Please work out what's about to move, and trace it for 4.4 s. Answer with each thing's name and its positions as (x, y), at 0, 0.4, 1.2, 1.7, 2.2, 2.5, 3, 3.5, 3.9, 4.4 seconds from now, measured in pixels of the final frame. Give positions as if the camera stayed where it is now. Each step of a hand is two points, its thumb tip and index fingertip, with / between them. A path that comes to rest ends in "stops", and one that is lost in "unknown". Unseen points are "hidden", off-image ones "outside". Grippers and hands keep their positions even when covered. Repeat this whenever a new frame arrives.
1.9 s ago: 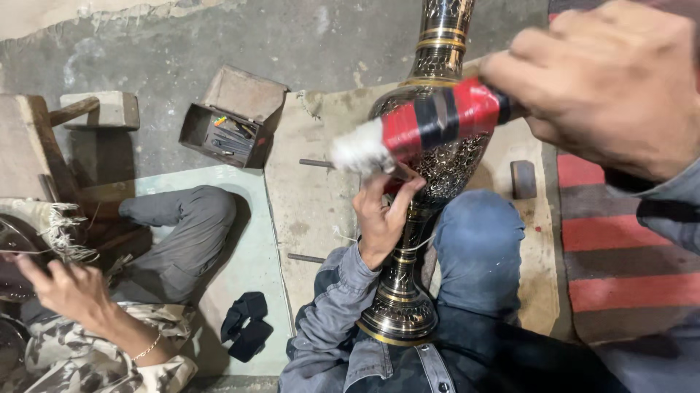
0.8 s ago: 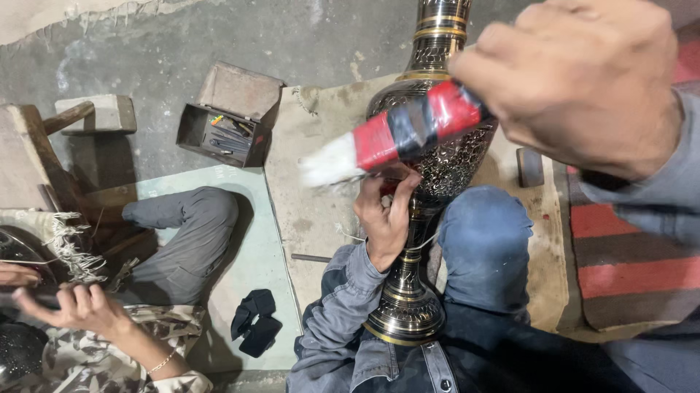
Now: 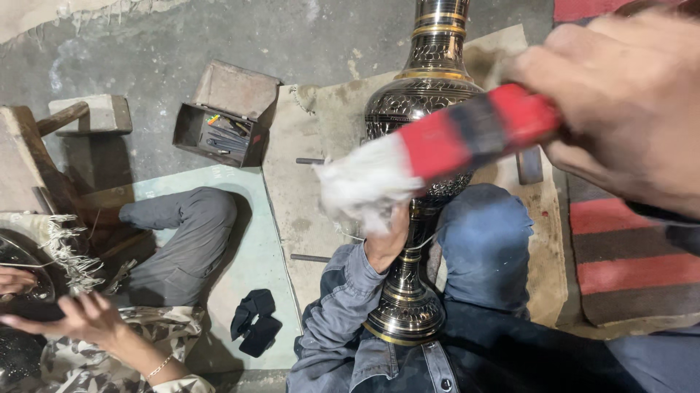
red and black taped wooden mallet stick with white tip: (465, 136) (477, 121) (434, 134) (410, 166) (415, 153) (440, 153) (546, 125) (522, 166) (491, 175) hidden
metal engraving chisel with red grip: (389, 190) (388, 195) hidden hidden (395, 197) (393, 189) (390, 174) (373, 183) (359, 191) (322, 298)
left hand: (408, 192)/(409, 179) (407, 189)/(401, 183) (404, 189)/(400, 181) (410, 191)/(408, 185) (407, 192)/(406, 182) (408, 191)/(409, 181) (412, 191)/(401, 180) (421, 191)/(416, 175) (366, 181)/(363, 177) (317, 288)/(329, 278)
right hand: (547, 115)/(537, 84) (527, 123)/(536, 80) (479, 99)/(471, 86) (489, 132)/(464, 104) (488, 118)/(469, 97) (508, 144)/(497, 102) (509, 135)/(504, 93) (570, 183)/(556, 119) (549, 191)/(560, 172) (496, 180)/(503, 175)

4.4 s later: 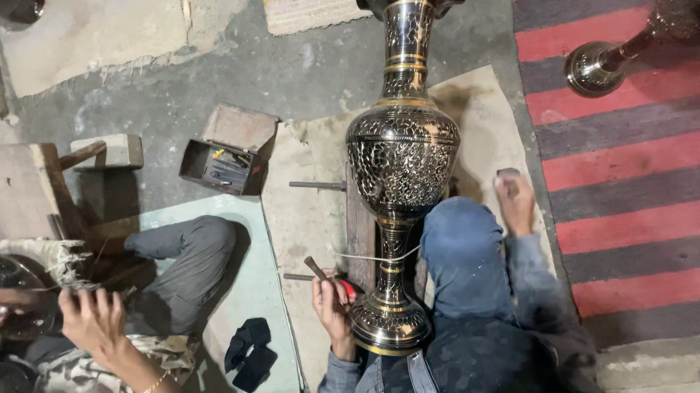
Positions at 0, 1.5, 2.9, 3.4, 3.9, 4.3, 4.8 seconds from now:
red and black taped wooden mallet stick with white tip: hidden (521, 107) (428, 84) (423, 97) (442, 63) (400, 80) (385, 98)
metal engraving chisel with red grip: (326, 279) (365, 133) (385, 175) (379, 193) (374, 162) hidden hidden
left hand: (321, 270)/(333, 261) (395, 146)/(369, 121) (401, 167)/(395, 158) (398, 190)/(397, 187) (400, 162)/(380, 151) (403, 162)/(386, 148) (402, 163)/(392, 153)
right hand: (486, 160)/(493, 157) (516, 162)/(541, 125) (505, 46)/(492, 14) (508, 70)/(484, 38) (492, 33)/(479, 6) (483, 59)/(456, 22) (468, 59)/(452, 23)

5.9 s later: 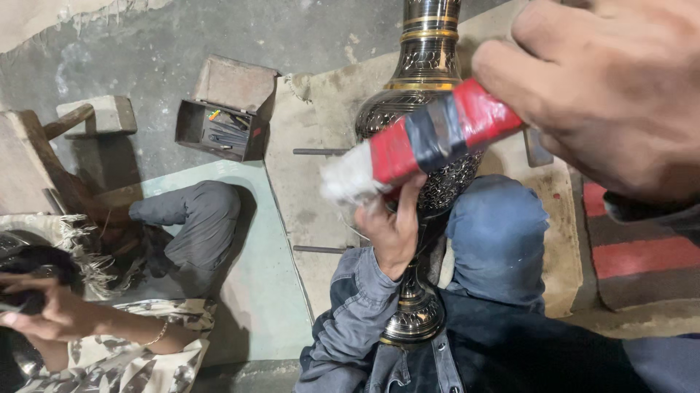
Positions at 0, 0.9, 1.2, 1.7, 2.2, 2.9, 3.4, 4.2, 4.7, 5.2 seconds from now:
red and black taped wooden mallet stick with white tip: (427, 138) (369, 136) (376, 119) (378, 143) (391, 132) (420, 126) (532, 160) outside outside (437, 33)
metal engraving chisel with red grip: hidden (385, 188) (386, 176) (390, 178) (389, 181) (382, 187) (342, 143) (404, 113) (395, 111) (398, 110)
left hand: (417, 180)/(411, 175) (406, 173)/(401, 171) (403, 173)/(390, 166) (407, 176)/(400, 169) (405, 174)/(397, 161) (404, 170)/(400, 160) (371, 154)/(345, 126) (425, 133)/(401, 95) (419, 129)/(390, 95) (420, 126)/(395, 99)
right hand: (528, 115)/(506, 68) (472, 92)/(427, 56) (483, 92)/(453, 66) (436, 102)/(433, 66) (488, 101)/(450, 63) (515, 97)/(474, 54) (495, 187)/(489, 158) outside (511, 20)/outside (512, 31)/outside

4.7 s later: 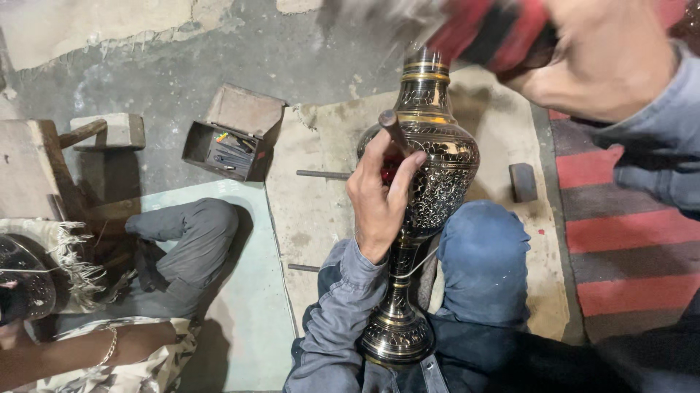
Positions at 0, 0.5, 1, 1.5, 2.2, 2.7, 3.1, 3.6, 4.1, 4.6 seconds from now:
red and black taped wooden mallet stick with white tip: (465, 24) (436, 74) (453, 83) (494, 80) (523, 41) (458, 78) (466, 77) (486, 87) (555, 226) (536, 156)
metal engraving chisel with red grip: (396, 140) (399, 139) (399, 147) (403, 153) (405, 144) (409, 152) (412, 150) (410, 157) (403, 142) (478, 170)
left hand: (417, 157)/(392, 125) (418, 154)/(396, 129) (418, 158)/(398, 132) (421, 160)/(401, 131) (423, 159)/(401, 125) (425, 159)/(404, 131) (424, 160)/(407, 130) (427, 160)/(413, 140) (415, 173)/(400, 143) (447, 186)/(475, 153)
right hand: (498, 68)/(494, 21) (499, 77)/(496, 41) (539, 83)/(527, 53) (579, 82)/(564, 58) (497, 87)/(508, 35) (518, 74)/(525, 51) (526, 78)/(521, 47) (558, 101)/(554, 70) (494, 228)/(501, 208) (544, 164)/(568, 147)

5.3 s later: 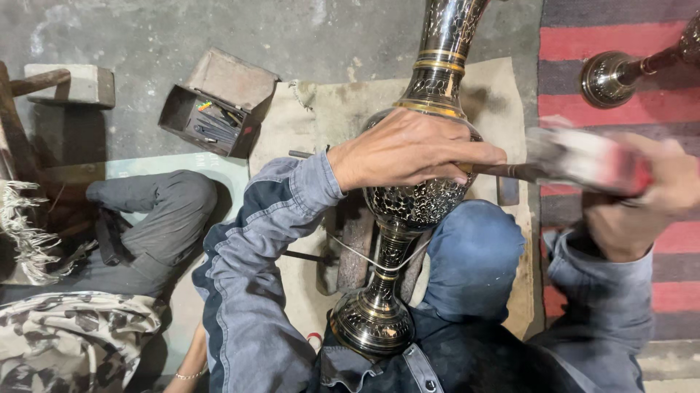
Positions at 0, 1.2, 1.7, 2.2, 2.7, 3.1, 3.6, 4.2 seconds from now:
red and black taped wooden mallet stick with white tip: (602, 164) (635, 187) (680, 205) (517, 185) (523, 123) (532, 78) (513, 88) (517, 63)
metal engraving chisel with red grip: (501, 170) (500, 173) (509, 181) (397, 95) (421, 156) (405, 148) (417, 156) (399, 157)
left hand: (467, 187)/(503, 156) (461, 184)/(501, 158) (469, 184)/(514, 169) (420, 122)/(414, 76) (434, 165)/(426, 134) (426, 161)/(408, 144) (429, 167)/(418, 141) (414, 162)/(400, 146)
right hand: (587, 156)/(606, 143) (599, 160)/(615, 151) (596, 153)/(629, 146) (503, 173)/(512, 169) (559, 137)/(567, 124) (599, 72)/(620, 51) (576, 92)/(573, 63) (533, 91)/(546, 40)

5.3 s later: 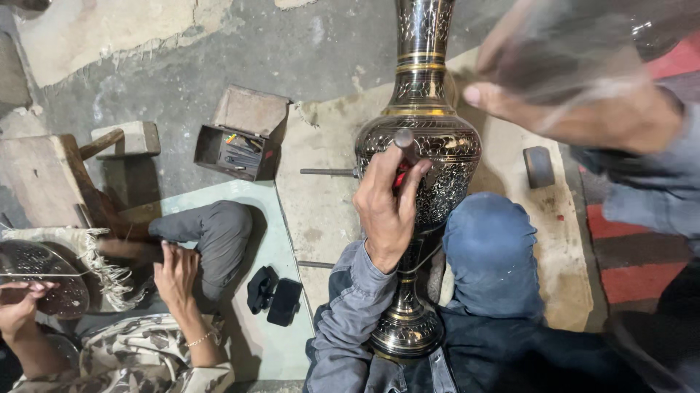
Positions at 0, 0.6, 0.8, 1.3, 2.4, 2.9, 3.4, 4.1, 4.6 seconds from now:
red and black taped wooden mallet stick with white tip: (574, 49) (524, 62) (667, 25) (551, 111) (566, 88) (634, 73) (573, 108) (617, 177) (649, 110)
metal engraving chisel with red grip: (406, 155) (410, 164) (419, 164) (436, 164) (433, 156) (443, 154) (434, 168) (476, 196) (457, 168)
left hand: (421, 166)/(402, 139) (431, 176)/(413, 144) (434, 177)/(421, 146) (442, 180)/(439, 145) (437, 172)/(425, 142) (441, 171)/(435, 137) (440, 187)/(437, 149) (445, 204)/(472, 177) (447, 193)/(450, 155)
right hand: (493, 94)/(479, 60) (576, 84)/(564, 64) (552, 80)/(546, 54) (591, 108)/(601, 92) (541, 98)/(545, 68) (547, 110)/(527, 79) (617, 102)/(614, 76) (567, 150)/(589, 140) (577, 108)/(585, 100)

